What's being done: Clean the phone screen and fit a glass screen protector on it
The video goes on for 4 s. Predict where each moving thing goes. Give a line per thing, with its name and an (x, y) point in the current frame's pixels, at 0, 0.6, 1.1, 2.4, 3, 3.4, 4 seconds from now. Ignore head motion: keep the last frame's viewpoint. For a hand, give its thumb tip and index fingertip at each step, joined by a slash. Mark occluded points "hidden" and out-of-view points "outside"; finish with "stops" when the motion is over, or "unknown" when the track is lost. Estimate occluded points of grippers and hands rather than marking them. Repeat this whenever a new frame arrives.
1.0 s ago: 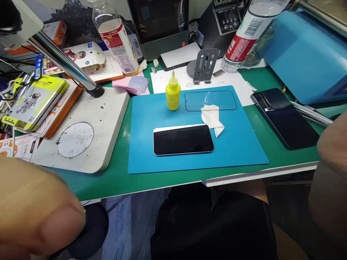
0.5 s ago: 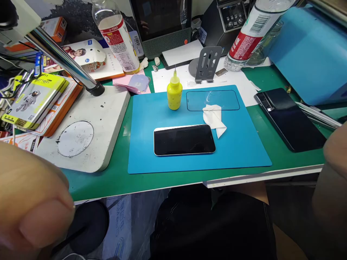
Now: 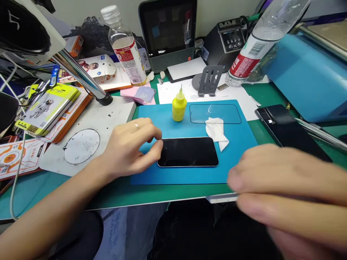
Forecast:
yellow squeeze bottle: (179, 107) (187, 110) (203, 139) (211, 140) (213, 139) (216, 137) (242, 146)
left hand: (159, 140)/(158, 145) (168, 173)/(167, 140) (168, 171)/(167, 139) (165, 165)/(165, 143) stops
right hand: (255, 218)/(241, 220) (181, 117)/(177, 106) (198, 147)/(184, 126) (205, 150)/(194, 137) (207, 148)/(198, 133) (210, 148)/(204, 134) (240, 156)/(235, 140)

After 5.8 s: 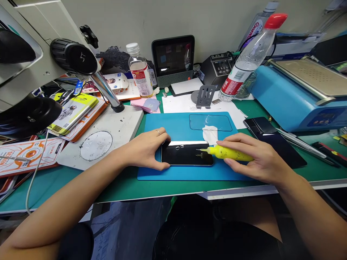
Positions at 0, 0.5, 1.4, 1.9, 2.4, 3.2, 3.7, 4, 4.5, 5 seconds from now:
yellow squeeze bottle: (230, 153) (231, 152) (180, 118) stops
white cleaning wipe: (210, 135) (210, 135) (210, 135) (210, 135) (231, 133) (229, 140) (207, 153) (202, 153) (200, 152) (199, 160)
right hand: (225, 156)/(215, 143) (226, 155)/(217, 140) (178, 122)/(179, 113) (215, 144)/(210, 136) (239, 128)/(237, 130) (225, 146)/(217, 141) (212, 163)/(197, 150) (207, 166)/(193, 151) (204, 167)/(194, 149) (209, 172)/(197, 155)

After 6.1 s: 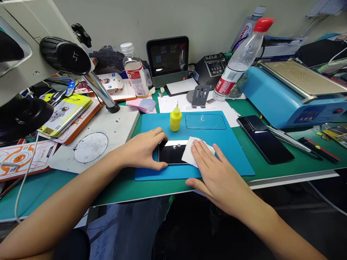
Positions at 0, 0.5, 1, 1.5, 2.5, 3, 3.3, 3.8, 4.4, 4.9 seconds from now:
left hand: (166, 164)/(166, 145) (166, 164)/(166, 145) (167, 164)/(167, 146) (166, 164)/(166, 146) (166, 165)/(166, 146) (168, 165)/(159, 148) (171, 169)/(160, 148) (170, 164)/(157, 149) stops
right hand: (184, 179)/(189, 146) (177, 172)/(187, 143) (179, 176)/(189, 145) (180, 174)/(190, 144) (192, 173)/(187, 148) (193, 169)/(191, 146) (197, 165)/(191, 146) (185, 171)/(187, 144) (183, 171)/(187, 140) (200, 159)/(188, 142)

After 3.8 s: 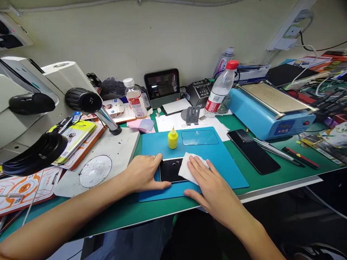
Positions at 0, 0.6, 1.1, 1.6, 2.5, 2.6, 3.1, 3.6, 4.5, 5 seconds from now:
white cleaning wipe: (189, 167) (187, 165) (189, 168) (180, 164) (178, 167) (173, 174) (166, 174) (165, 168) (167, 177) (168, 175)
left hand: (170, 183)/(157, 169) (170, 184)/(158, 169) (170, 184)/(158, 169) (169, 184)/(158, 170) (169, 184)/(158, 169) (170, 183)/(159, 170) (170, 186)/(158, 168) (173, 189)/(157, 169) (172, 198)/(157, 169) (172, 196)/(157, 170)
right hand: (184, 190)/(183, 162) (182, 189)/(183, 159) (196, 177)/(184, 161) (189, 172)/(175, 161) (187, 174)/(173, 166) (186, 181)/(170, 172) (178, 184)/(161, 173) (168, 180)/(155, 166) (176, 191)/(159, 179) (165, 197)/(158, 178)

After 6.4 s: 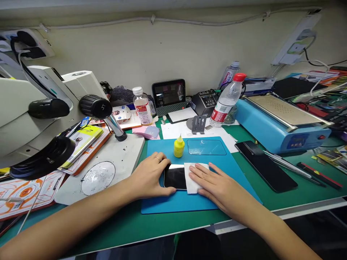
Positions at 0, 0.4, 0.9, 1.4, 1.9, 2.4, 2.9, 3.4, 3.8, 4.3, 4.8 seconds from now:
white cleaning wipe: (193, 178) (191, 169) (183, 165) (179, 175) (176, 176) (165, 172) (166, 184) (174, 180) (180, 178) (187, 175) (180, 170)
black-screen phone with silver edge: (186, 178) (184, 169) (184, 166) (187, 166) (187, 166) (186, 166) (188, 169) (187, 166) (186, 165) stops
left hand: (174, 191)/(170, 170) (174, 180)/(169, 162) (171, 176)/(169, 157) (170, 176)/(171, 157) (166, 173)/(171, 157) (165, 160)/(171, 161) (167, 165)/(172, 155) (173, 173)/(176, 160) (172, 172)/(174, 158) (171, 177)/(172, 158) (170, 175)/(173, 158)
right hand: (200, 188)/(186, 174) (197, 176)/(186, 165) (178, 190)/(181, 161) (176, 195)/(171, 170) (166, 195)/(166, 167) (159, 195)/(165, 165) (152, 197)/(160, 166) (153, 198)/(159, 165) (154, 194)/(161, 163) (180, 190)/(183, 164) (171, 189)/(178, 162)

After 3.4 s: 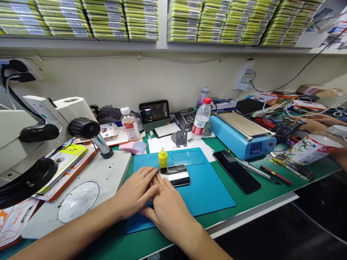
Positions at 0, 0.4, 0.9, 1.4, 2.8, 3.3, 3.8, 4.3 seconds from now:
yellow squeeze bottle: (163, 158) (163, 158) (163, 158) (163, 158) (163, 158) (147, 149) (145, 153) (144, 150)
white cleaning wipe: (159, 192) (164, 189) (171, 186) (165, 181) (172, 179) (167, 174) (163, 165) (164, 162)
black-screen phone with silver edge: (171, 177) (170, 176) (170, 179) (169, 178) (169, 180) (168, 174) (165, 165) (165, 162)
left hand: (157, 185)/(160, 172) (156, 184)/(159, 170) (156, 189)/(158, 171) (155, 188)/(158, 171) (160, 173)/(155, 154) (153, 150)/(150, 148) (151, 159)/(146, 153) (142, 152)/(138, 147)
right hand: (138, 213)/(145, 178) (139, 209)/(147, 177) (165, 202)/(168, 175) (156, 201)/(163, 174) (176, 189)/(167, 178) (171, 182)/(164, 173) (168, 171)/(160, 163) (168, 168)/(164, 158)

